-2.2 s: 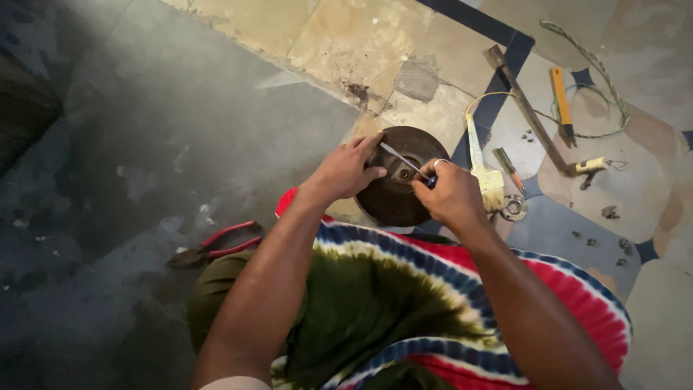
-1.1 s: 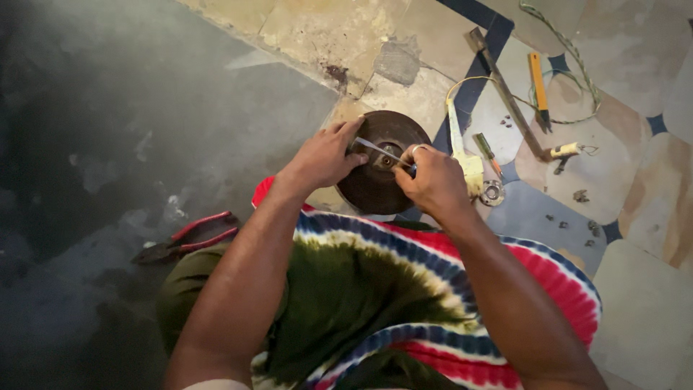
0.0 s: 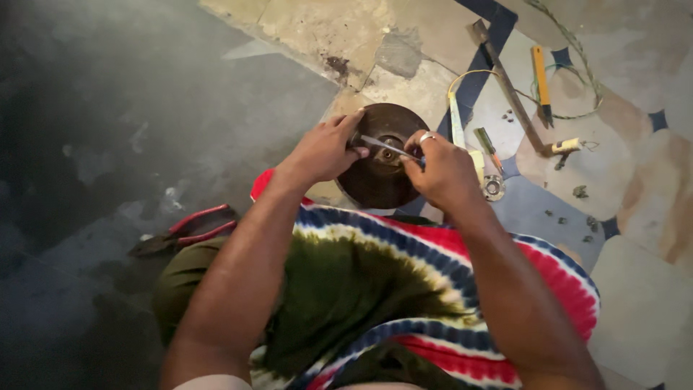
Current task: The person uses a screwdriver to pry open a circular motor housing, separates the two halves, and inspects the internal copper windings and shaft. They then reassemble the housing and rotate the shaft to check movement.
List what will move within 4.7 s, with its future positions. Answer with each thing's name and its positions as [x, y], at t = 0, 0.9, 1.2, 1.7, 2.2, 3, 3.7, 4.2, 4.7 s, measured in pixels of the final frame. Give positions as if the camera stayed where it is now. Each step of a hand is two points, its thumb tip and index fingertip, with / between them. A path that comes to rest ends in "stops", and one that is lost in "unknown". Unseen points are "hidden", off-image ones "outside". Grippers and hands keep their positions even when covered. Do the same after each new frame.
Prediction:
blue-handled screwdriver: [413, 158] [408, 163] [409, 156] [411, 161] [414, 157] [411, 164] [413, 158] [400, 164] [406, 163]

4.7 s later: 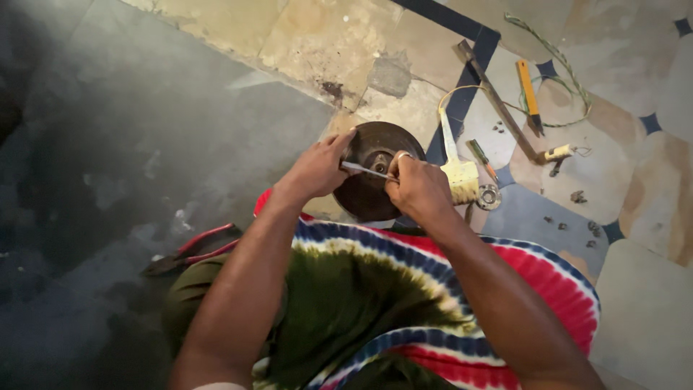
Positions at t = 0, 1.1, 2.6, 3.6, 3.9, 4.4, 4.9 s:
round dark metal motor housing: [379, 170] [383, 169] [382, 166] [389, 163] stops
blue-handled screwdriver: [394, 179] [469, 159] [436, 162] [434, 169] stops
left hand: [353, 170]/[352, 127] [351, 191]/[341, 127] [349, 191]/[340, 129] [363, 188]/[351, 129] [364, 184]/[350, 133] [366, 186]/[352, 111] [365, 185]/[350, 109]
right hand: [389, 179]/[394, 170] [482, 177]/[475, 153] [447, 169]/[448, 140] [423, 182]/[448, 164] [436, 179]/[441, 166] [437, 186]/[439, 168] [439, 185]/[439, 170]

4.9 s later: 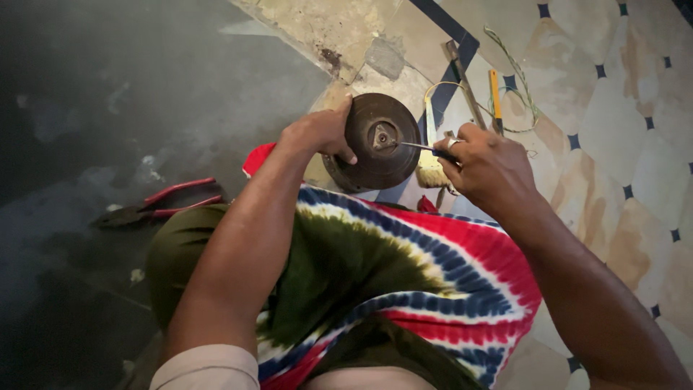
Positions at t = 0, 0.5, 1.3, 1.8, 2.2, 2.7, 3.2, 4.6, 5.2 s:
blue-handled screwdriver: [439, 152] [434, 150] [428, 134] [416, 136] [414, 136] [412, 126] stops
right hand: [438, 162]/[438, 150] [433, 160]/[434, 150] [438, 136]/[435, 130] [438, 136]/[415, 130] [438, 141]/[438, 143] [448, 139]/[428, 130] [449, 136]/[434, 126] [419, 132]/[431, 131] [415, 132]/[425, 129]

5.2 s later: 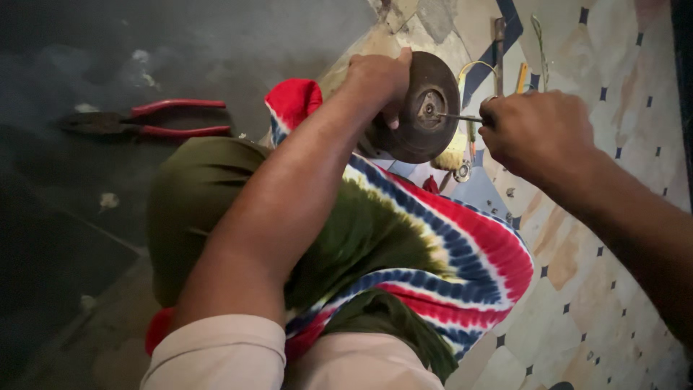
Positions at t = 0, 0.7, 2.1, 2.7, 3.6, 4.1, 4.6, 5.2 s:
round dark metal motor housing: [419, 108] [421, 111] [418, 119] [417, 125] [415, 131] [412, 131] [412, 127] [413, 125]
blue-handled screwdriver: [480, 119] [472, 117] [482, 138] [469, 136] [472, 148] [515, 114] [526, 122] [540, 140]
left hand: [389, 127]/[404, 45] [391, 125]/[410, 45] [386, 124]/[418, 57] [384, 134]/[411, 63] [383, 134]/[418, 66] [381, 140]/[409, 74] [373, 150]/[394, 63] [374, 142]/[385, 71]
right hand: [487, 129]/[494, 129] [496, 123]/[483, 121] [482, 148]/[488, 138] [494, 143]/[478, 133] [484, 155]/[482, 147] [512, 138]/[515, 109] [521, 139]/[536, 122] [546, 140]/[555, 133]

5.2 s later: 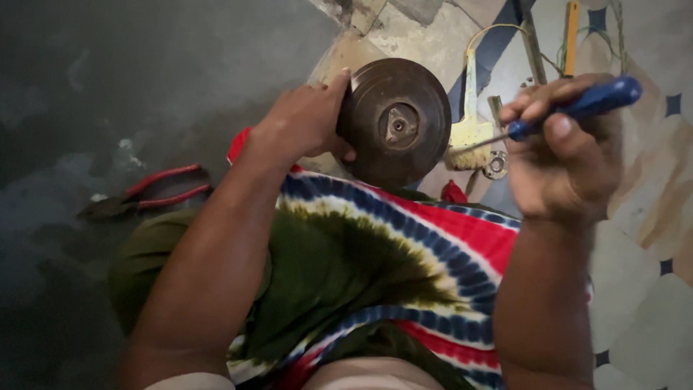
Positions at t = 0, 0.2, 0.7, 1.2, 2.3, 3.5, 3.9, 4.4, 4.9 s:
blue-handled screwdriver: [541, 121] [534, 115] [466, 122] [457, 123] [443, 133] [517, 166] [472, 146] [446, 130] [440, 127]
left hand: [350, 160]/[344, 71] [344, 160]/[344, 99] [359, 156]/[364, 51] [359, 160]/[360, 51] [362, 167]/[362, 46] [361, 150]/[331, 76] [373, 159]/[396, 48] [366, 165]/[389, 57] [366, 165]/[389, 54]
right hand: [552, 120]/[567, 105] [530, 115]/[532, 108] [534, 106]/[477, 144] [515, 110]/[470, 141] [488, 100]/[461, 116] [560, 88]/[535, 90] [566, 90]/[510, 131] [515, 90]/[485, 144] [507, 90]/[479, 144]

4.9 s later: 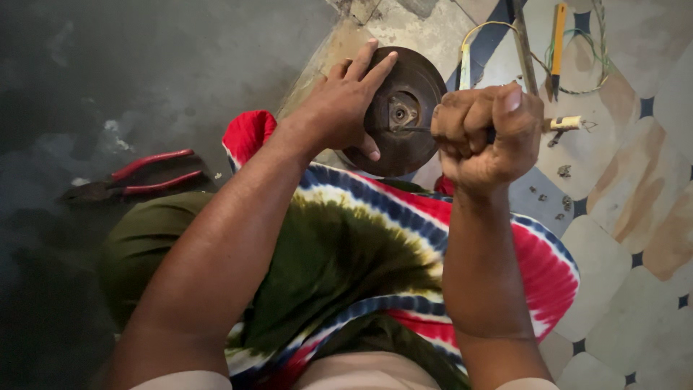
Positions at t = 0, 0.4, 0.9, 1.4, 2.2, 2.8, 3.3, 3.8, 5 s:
round dark metal motor housing: [396, 113] [395, 114] [397, 110] [392, 108] [398, 115] [392, 116] [390, 104] [391, 101] [385, 98]
blue-handled screwdriver: [460, 132] [439, 129] [440, 130] [433, 149] [529, 172] [509, 190] stops
left hand: [366, 163]/[393, 50] [369, 165]/[393, 46] [382, 161]/[385, 36] [384, 155]/[378, 34] [373, 160]/[393, 41] [366, 140]/[367, 37] [385, 95]/[340, 62] [387, 86]/[344, 53] [391, 87]/[343, 51]
right hand: [520, 95]/[485, 148] [462, 102]/[456, 142] [535, 63]/[476, 108] [504, 76]/[465, 120] [513, 160]/[508, 154] [501, 122]/[507, 116] [434, 93]/[433, 96] [430, 94]/[439, 100] [425, 88]/[429, 92]

